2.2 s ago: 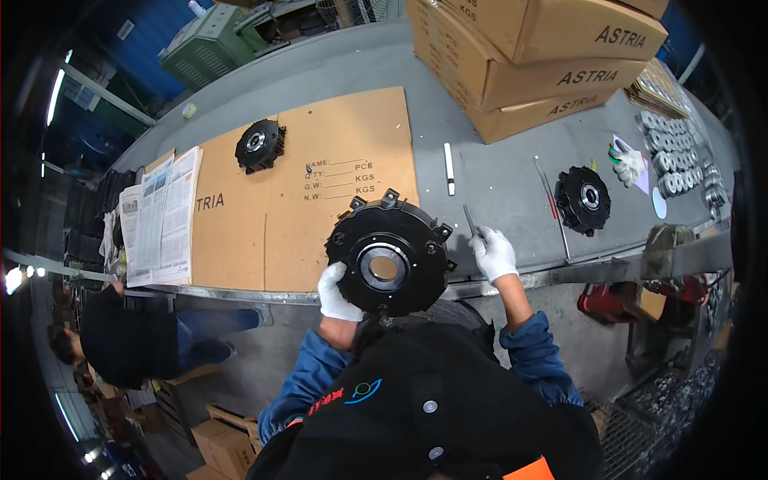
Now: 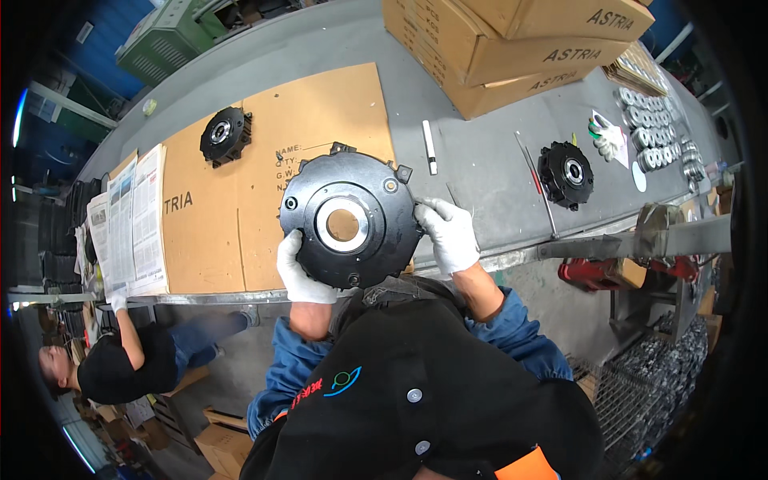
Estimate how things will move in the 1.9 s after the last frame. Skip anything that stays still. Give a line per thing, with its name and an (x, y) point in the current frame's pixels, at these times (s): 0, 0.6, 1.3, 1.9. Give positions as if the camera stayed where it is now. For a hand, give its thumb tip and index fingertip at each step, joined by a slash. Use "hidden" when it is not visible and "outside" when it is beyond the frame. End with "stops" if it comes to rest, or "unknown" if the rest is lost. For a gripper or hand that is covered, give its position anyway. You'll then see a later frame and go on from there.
black round toothed metal housing with silver center ring: (347, 221) (372, 221) (397, 210) (403, 213)
left hand: (292, 233)/(308, 212) (317, 224)/(334, 201) (290, 211)/(350, 201) (312, 217)/(359, 205)
right hand: (416, 212)/(412, 200) (446, 205)/(423, 199) (453, 203)/(433, 195) (453, 203)/(433, 195)

